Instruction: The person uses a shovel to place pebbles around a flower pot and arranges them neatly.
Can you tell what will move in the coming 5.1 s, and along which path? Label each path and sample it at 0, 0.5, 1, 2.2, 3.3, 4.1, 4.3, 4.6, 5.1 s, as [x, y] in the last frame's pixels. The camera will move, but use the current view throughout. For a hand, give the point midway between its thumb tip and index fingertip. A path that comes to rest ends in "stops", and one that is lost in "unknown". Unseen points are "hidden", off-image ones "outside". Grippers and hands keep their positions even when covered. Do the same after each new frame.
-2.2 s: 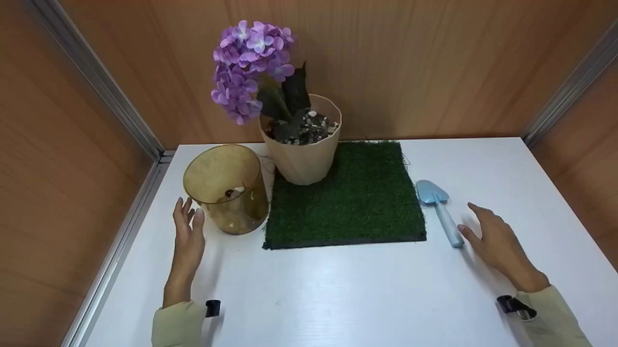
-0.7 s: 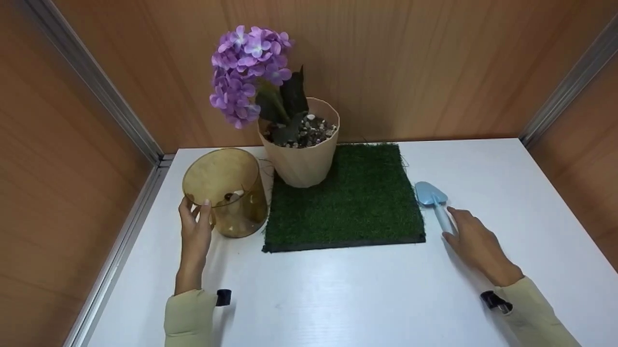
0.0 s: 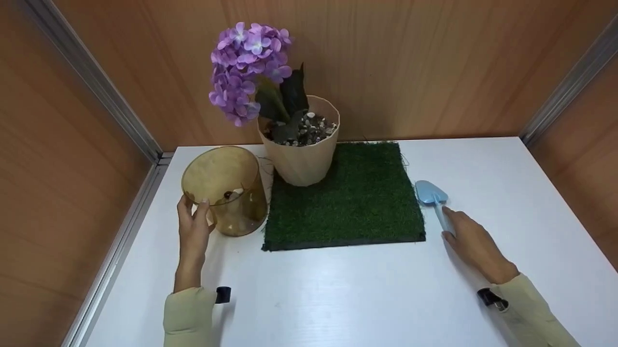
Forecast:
translucent amber container: [225, 190] [225, 190] [224, 196] [219, 214] [219, 234] [221, 246] [222, 248] [224, 252] [238, 259]
olive green pebble: hidden hidden hidden hidden hidden [218, 271] [219, 274] [221, 278] [233, 286]
left hand: [192, 196] [189, 195] [185, 201] [175, 214] [174, 229] [179, 238] [180, 241] [184, 246] [195, 258]
right hand: [440, 221] [441, 222] [444, 223] [451, 224] [454, 223] [448, 223] stops

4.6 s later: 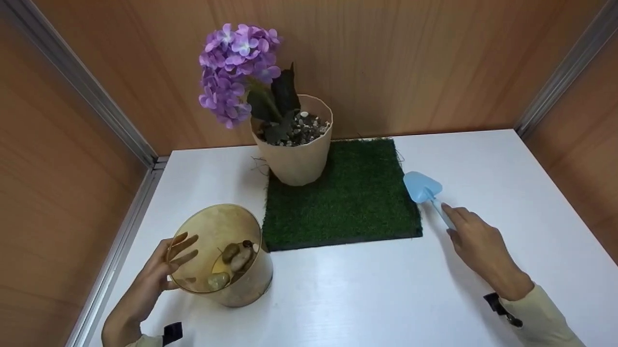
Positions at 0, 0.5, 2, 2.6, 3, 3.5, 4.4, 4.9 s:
translucent amber container: [220, 254] [234, 261] [282, 258] [304, 260] [317, 259] [327, 258] [349, 258] [354, 258]
olive green pebble: [218, 280] [230, 288] [272, 286] [287, 286] [298, 284] [306, 283] [324, 283] [328, 282]
left hand: [179, 250] [191, 261] [245, 251] [265, 251] [278, 249] [289, 248] [312, 246] [317, 246]
right hand: [443, 220] [441, 220] [440, 224] [440, 225] [440, 225] [438, 225] [435, 224] [433, 227]

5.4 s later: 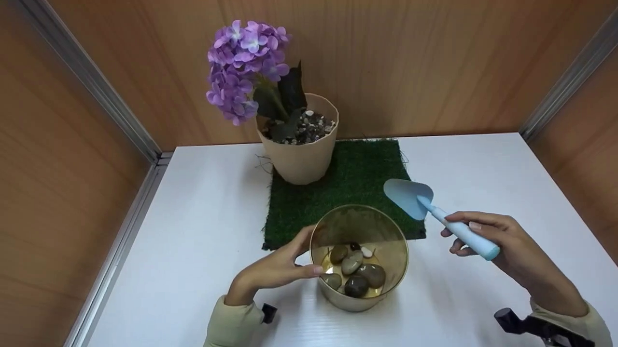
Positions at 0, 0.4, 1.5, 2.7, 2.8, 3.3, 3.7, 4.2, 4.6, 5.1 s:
light blue shovel: [434, 211] [442, 215] [457, 208] [380, 228] [377, 227] [363, 231] [352, 242] [348, 249] stops
right hand: [453, 222] [455, 227] [474, 205] [387, 215] [383, 215] [363, 221] [348, 235] [341, 246] [340, 250] [340, 252]

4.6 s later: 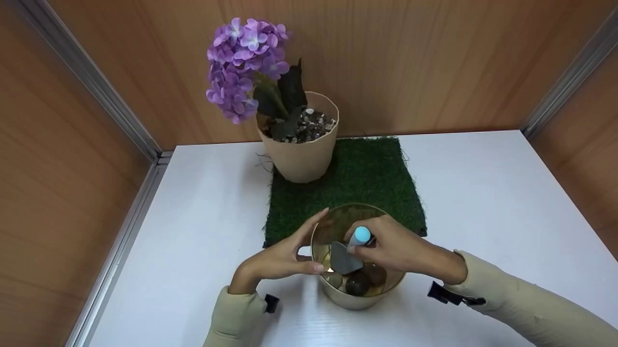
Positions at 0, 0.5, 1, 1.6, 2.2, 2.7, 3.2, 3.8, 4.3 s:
light blue shovel: [351, 250] [350, 251] [351, 250] [348, 257] [348, 266] [354, 263] [366, 255] [370, 253] [373, 252]
right hand: [341, 248] [341, 250] [343, 245] [340, 249] [339, 261] [348, 249] [364, 234] [375, 229] [379, 229]

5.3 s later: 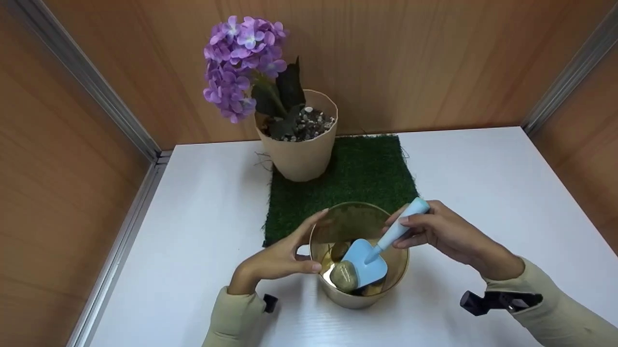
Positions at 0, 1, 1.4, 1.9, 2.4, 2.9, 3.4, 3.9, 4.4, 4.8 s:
light blue shovel: [378, 250] [402, 195] [404, 174] [396, 168] [384, 168] [369, 173] [368, 172] [386, 165] [406, 164] [409, 188]
olive green pebble: [344, 276] [358, 213] [359, 187] [356, 175] [349, 171] [337, 175] [332, 178] stops
right hand: [389, 223] [418, 171] [422, 152] [411, 152] [397, 156] [377, 164] [373, 164] [398, 157] [429, 154] [433, 172]

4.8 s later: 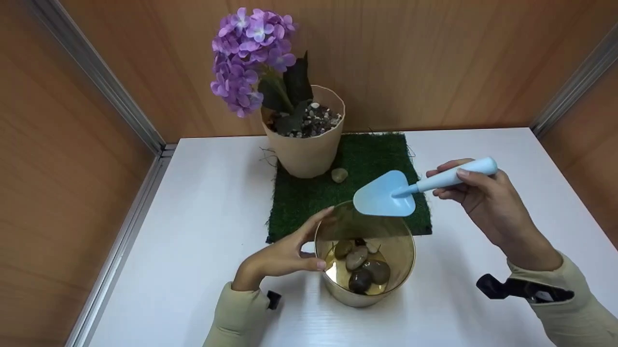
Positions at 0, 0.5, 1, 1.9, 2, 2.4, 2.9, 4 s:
light blue shovel: [417, 187] [384, 222] [370, 244] [359, 267] [359, 268] [357, 277] [358, 279] [357, 269]
right hand: [443, 171] [400, 208] [370, 239] [351, 268] [351, 272] [351, 283] [352, 290] [348, 272]

